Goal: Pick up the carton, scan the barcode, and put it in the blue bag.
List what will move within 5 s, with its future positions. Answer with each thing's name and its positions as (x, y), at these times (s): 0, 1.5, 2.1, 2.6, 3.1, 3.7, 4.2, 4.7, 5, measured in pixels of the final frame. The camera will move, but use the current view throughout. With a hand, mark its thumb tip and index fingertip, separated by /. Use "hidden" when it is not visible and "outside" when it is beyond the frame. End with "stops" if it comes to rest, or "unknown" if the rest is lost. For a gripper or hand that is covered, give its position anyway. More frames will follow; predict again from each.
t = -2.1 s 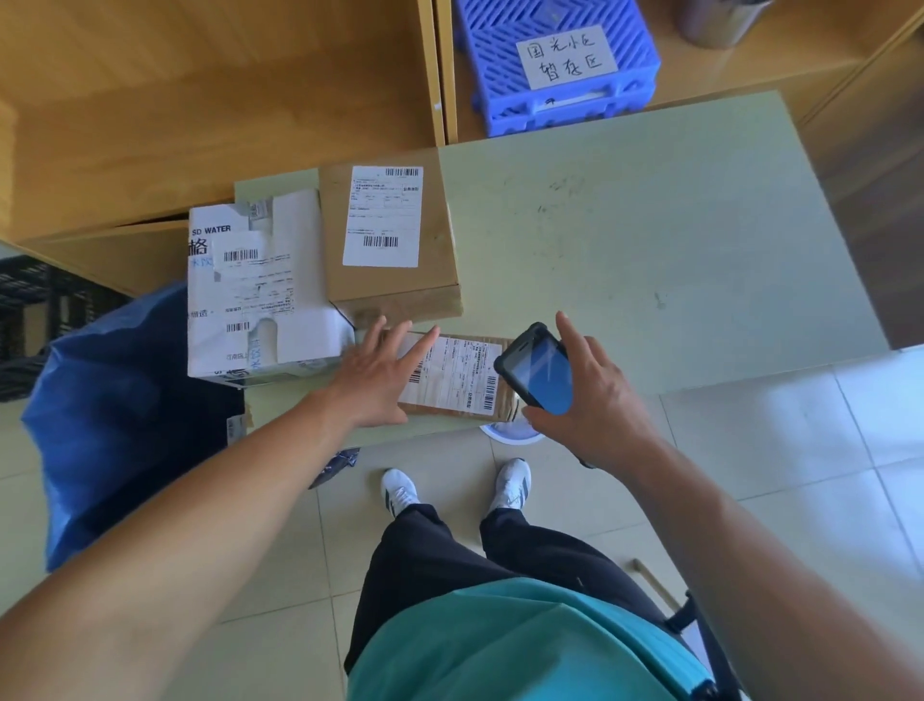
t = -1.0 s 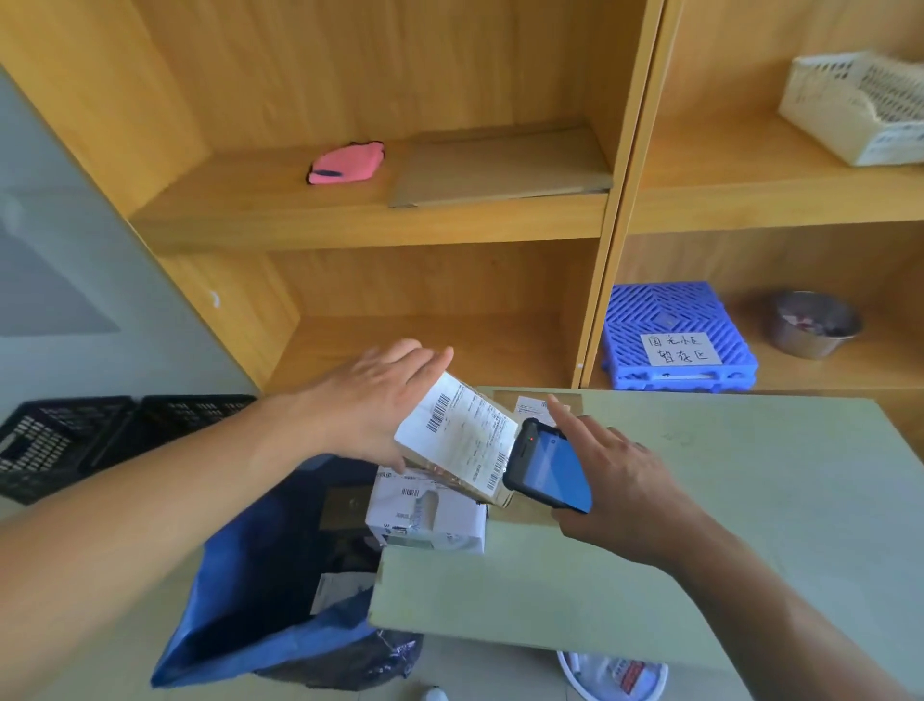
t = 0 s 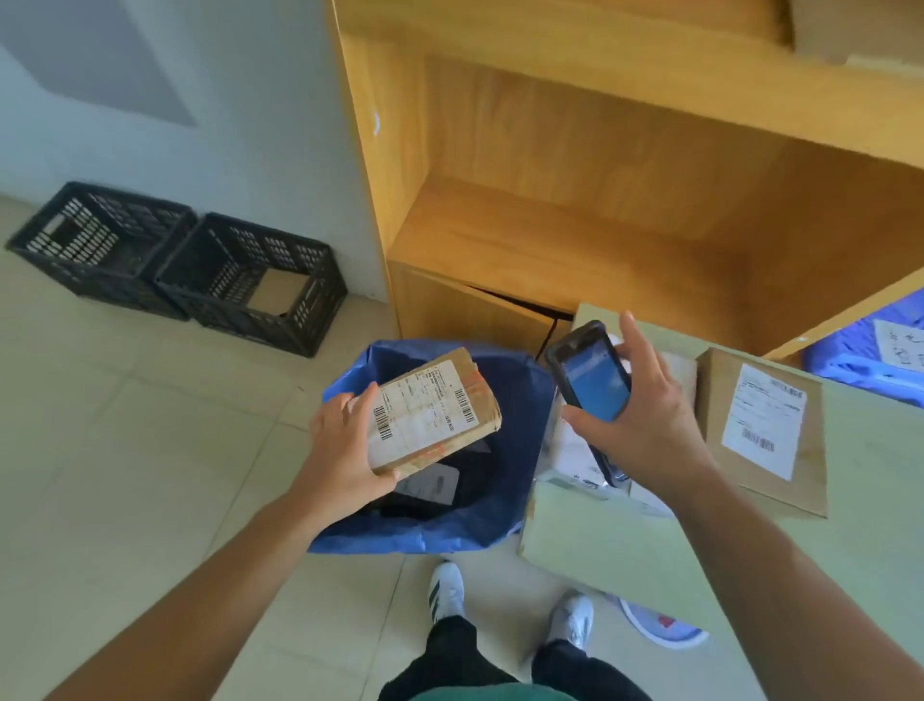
small flat brown carton: (427, 413) (462, 410) hidden hidden hidden hidden hidden hidden hidden
larger brown carton with white label: (762, 431) (762, 431) (762, 431) (784, 430) (773, 434) (798, 381) (705, 334) (645, 280) (610, 271)
black handheld barcode scanner: (595, 384) (609, 402) (887, 480) outside outside outside outside outside (895, 386)
left hand: (400, 477)/(373, 389) (455, 400)/(469, 385) (737, 442)/(706, 417) (804, 471)/(744, 438) (818, 467)/(764, 444) (851, 425)/(798, 352) (779, 384)/(703, 325) (731, 349)/(651, 277) (705, 342)/(603, 268)
right hand: (565, 408)/(628, 313) (579, 428)/(635, 337) (853, 501)/outside outside outside outside outside (909, 381)/outside (864, 394)/outside

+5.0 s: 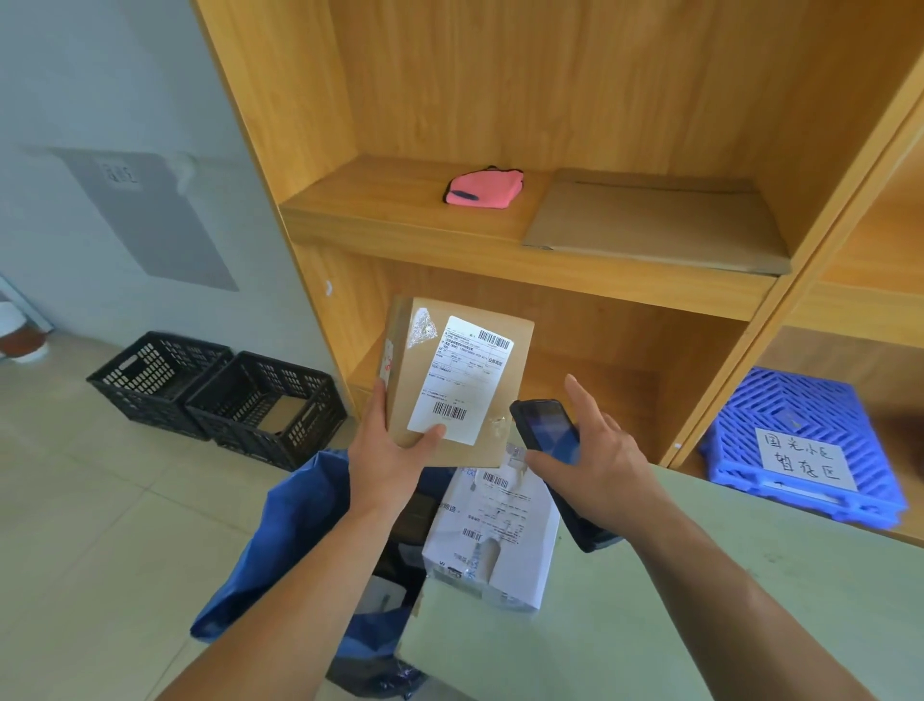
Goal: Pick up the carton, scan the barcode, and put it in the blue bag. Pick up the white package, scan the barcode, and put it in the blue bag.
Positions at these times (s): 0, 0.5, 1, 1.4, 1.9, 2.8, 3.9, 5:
larger brown carton with white label: (455, 382) (420, 391) (351, 464) (345, 500) (365, 533) stops
white printed package box: (494, 528) (494, 528) (494, 528) (494, 528) (494, 528) (493, 509) (472, 465) (284, 515)
black handheld barcode scanner: (554, 448) (492, 437) (368, 463) (327, 477) (375, 487) (533, 569) (493, 530) (346, 485)
left hand: (448, 422)/(388, 373) (396, 433)/(346, 393) (290, 490)/(263, 475) (258, 507)/(244, 504) (298, 495)/(285, 475) (454, 594)/(473, 505) (415, 533)/(430, 473) (260, 595)/(257, 537)
right hand: (524, 452)/(570, 373) (466, 461)/(508, 368) (345, 487)/(384, 405) (304, 497)/(349, 421) (352, 501)/(398, 431) (509, 580)/(568, 520) (472, 531)/(520, 479) (322, 497)/(366, 432)

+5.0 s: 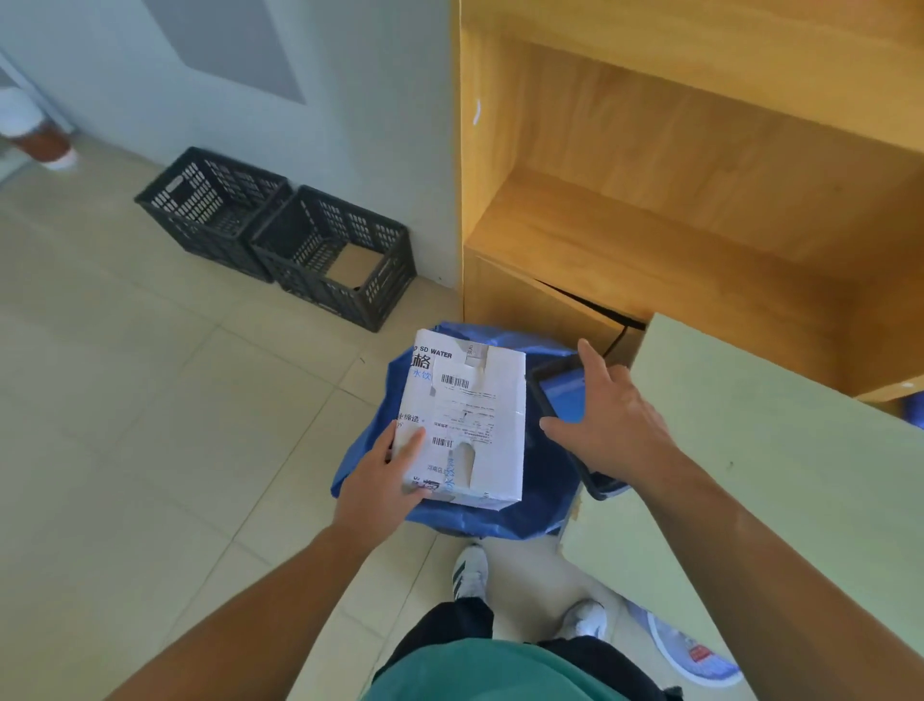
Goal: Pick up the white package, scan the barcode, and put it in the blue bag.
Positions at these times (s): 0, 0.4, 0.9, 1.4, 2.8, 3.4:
white printed package box: (462, 416) (471, 405) (530, 412) (530, 412) hidden hidden
black handheld barcode scanner: (566, 405) (595, 417) (629, 426) (642, 416) outside outside
left hand: (426, 488)/(415, 428) (441, 478)/(427, 419) (474, 468)/(462, 421) (478, 452)/(469, 412) outside outside
right hand: (540, 417)/(586, 339) (571, 429)/(612, 354) (605, 437)/(644, 366) (617, 428)/(662, 360) outside outside

